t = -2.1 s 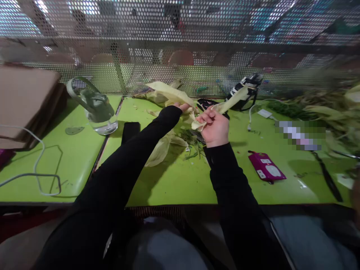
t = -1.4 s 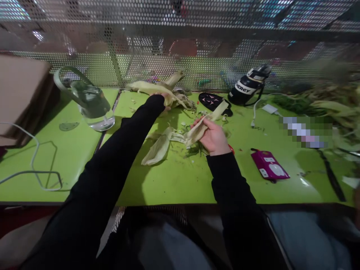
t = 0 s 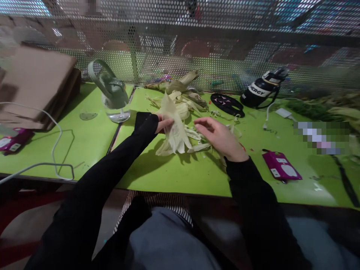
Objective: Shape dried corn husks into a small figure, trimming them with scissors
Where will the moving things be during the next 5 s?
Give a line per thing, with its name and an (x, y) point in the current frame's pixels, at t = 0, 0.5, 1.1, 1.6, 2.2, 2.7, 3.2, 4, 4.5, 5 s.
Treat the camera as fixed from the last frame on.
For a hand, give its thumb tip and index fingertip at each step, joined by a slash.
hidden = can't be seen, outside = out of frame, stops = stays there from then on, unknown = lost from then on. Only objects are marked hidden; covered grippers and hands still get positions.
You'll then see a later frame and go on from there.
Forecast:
red and yellow handled scissors: (232, 144) (232, 144) (232, 144) (232, 144) (232, 144) (225, 141) (216, 139) (189, 134) (166, 176) (169, 173)
long pale corn husk: (175, 126) (147, 111) (149, 122) (170, 136) (175, 142) (175, 140) (171, 131) (174, 141) (168, 137) (169, 134)
short curled corn husk: (164, 149) (171, 142) (186, 124) (182, 136) hidden hidden hidden hidden hidden hidden
left hand: (176, 119)/(174, 123) (148, 103)/(146, 107) (152, 112)/(149, 116) (175, 126)/(173, 130) (176, 139)/(176, 141) (178, 138)/(178, 130) (173, 130)/(173, 129) (176, 132)/(169, 135) (173, 126)/(172, 129) unknown
right hand: (192, 126)/(192, 123) (173, 144)/(185, 148) (187, 126)/(186, 127) (180, 127)/(183, 125) (179, 126)/(181, 127) (232, 152)/(233, 153) unknown

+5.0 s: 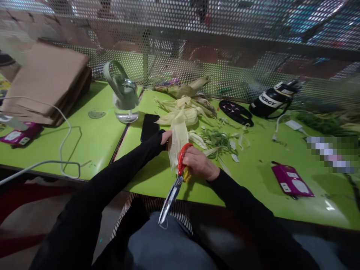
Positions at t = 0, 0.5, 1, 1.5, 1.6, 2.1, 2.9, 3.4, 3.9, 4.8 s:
red and yellow handled scissors: (178, 181) (178, 180) (183, 159) (188, 141) (188, 141) (189, 141) (187, 139) (185, 141) (186, 141) (191, 141)
long pale corn husk: (178, 140) (177, 137) (179, 139) (175, 143) (175, 146) (174, 145) (170, 136) (171, 136) (170, 136) (174, 137)

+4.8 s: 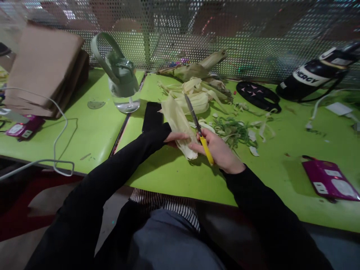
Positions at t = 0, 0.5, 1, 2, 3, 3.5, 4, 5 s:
red and yellow handled scissors: (200, 132) (225, 120) (225, 126) (242, 116) (226, 139) (222, 139) (218, 151) (215, 152)
long pale corn husk: (180, 127) (180, 121) (181, 149) (187, 144) (181, 134) (178, 138) (177, 134) (182, 148)
right hand: (184, 143)/(195, 138) (195, 129)/(211, 129) (202, 140)/(215, 134) (203, 131)/(207, 132) (210, 152)/(224, 146) (207, 153)/(221, 146) (222, 159)/(222, 146) (197, 123)/(196, 127)

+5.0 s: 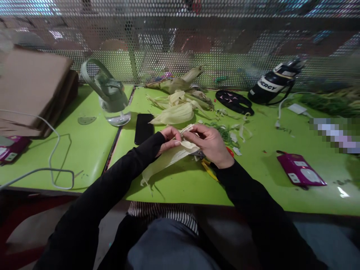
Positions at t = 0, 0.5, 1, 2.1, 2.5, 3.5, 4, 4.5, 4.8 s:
red and yellow handled scissors: (209, 167) (209, 167) (209, 167) (209, 167) (209, 167) (209, 167) (209, 167) (209, 167) (203, 155)
long pale corn husk: (172, 155) (168, 144) (168, 153) (174, 152) (169, 146) (170, 152) (169, 152) stops
left hand: (183, 139)/(176, 139) (175, 124)/(170, 129) (176, 124)/(175, 134) (182, 136)/(180, 134) (179, 132)/(173, 130) (180, 141)/(177, 129) (176, 140)/(174, 131) (180, 145)/(175, 139) (176, 136)/(172, 141)
right hand: (182, 132)/(183, 135) (218, 123)/(220, 131) (173, 124)/(177, 130) (177, 128)/(185, 120) (196, 144)/(204, 146) (175, 141)/(182, 147) (217, 146)/(228, 152) (244, 130)/(243, 130) (220, 158)/(216, 154)

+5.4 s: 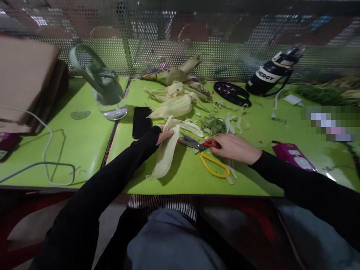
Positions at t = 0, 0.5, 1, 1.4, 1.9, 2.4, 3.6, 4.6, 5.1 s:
red and yellow handled scissors: (205, 149) (220, 137) (207, 140) (206, 143) (210, 143) (211, 142) (224, 143) stops
long pale corn husk: (167, 151) (167, 148) (164, 154) (163, 155) (164, 155) (169, 147) (237, 87) (180, 117) (181, 121)
left hand: (178, 131)/(176, 136) (179, 129)/(174, 134) (182, 132)/(179, 138) (181, 136)/(179, 139) (181, 138)/(179, 141) (177, 127)/(178, 128) (168, 124)/(166, 120) (188, 125)/(176, 128) (184, 130)/(178, 131)
right hand: (212, 146)/(218, 149) (224, 138)/(217, 136) (204, 156)/(206, 140) (201, 156)/(206, 148) (204, 150)/(214, 153) (203, 156)/(208, 142) (267, 78)/(276, 87) (181, 125)/(181, 125) (180, 127)/(180, 127)

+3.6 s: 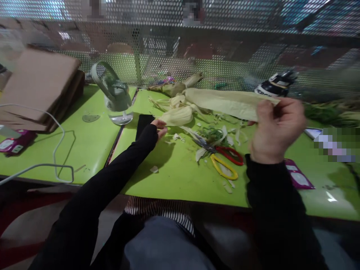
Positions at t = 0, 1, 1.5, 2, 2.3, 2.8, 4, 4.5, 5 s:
long pale corn husk: (231, 103) (181, 126) (181, 129) (182, 131) (188, 128) (185, 130) (182, 136) (216, 139) (177, 136)
left hand: (170, 131)/(167, 128) (187, 134)/(177, 135) (183, 138)/(178, 139) (180, 138)/(176, 139) (182, 138)/(173, 136) (180, 138)/(176, 139) (181, 143)/(179, 143) (171, 137)/(168, 136) (182, 140)/(177, 140)
right hand: (256, 98)/(264, 106) (181, 133)/(181, 133) (180, 135)/(180, 135) (179, 137)/(179, 138) (179, 136)/(181, 137) (179, 138)/(179, 136) (178, 142)/(177, 140) unknown

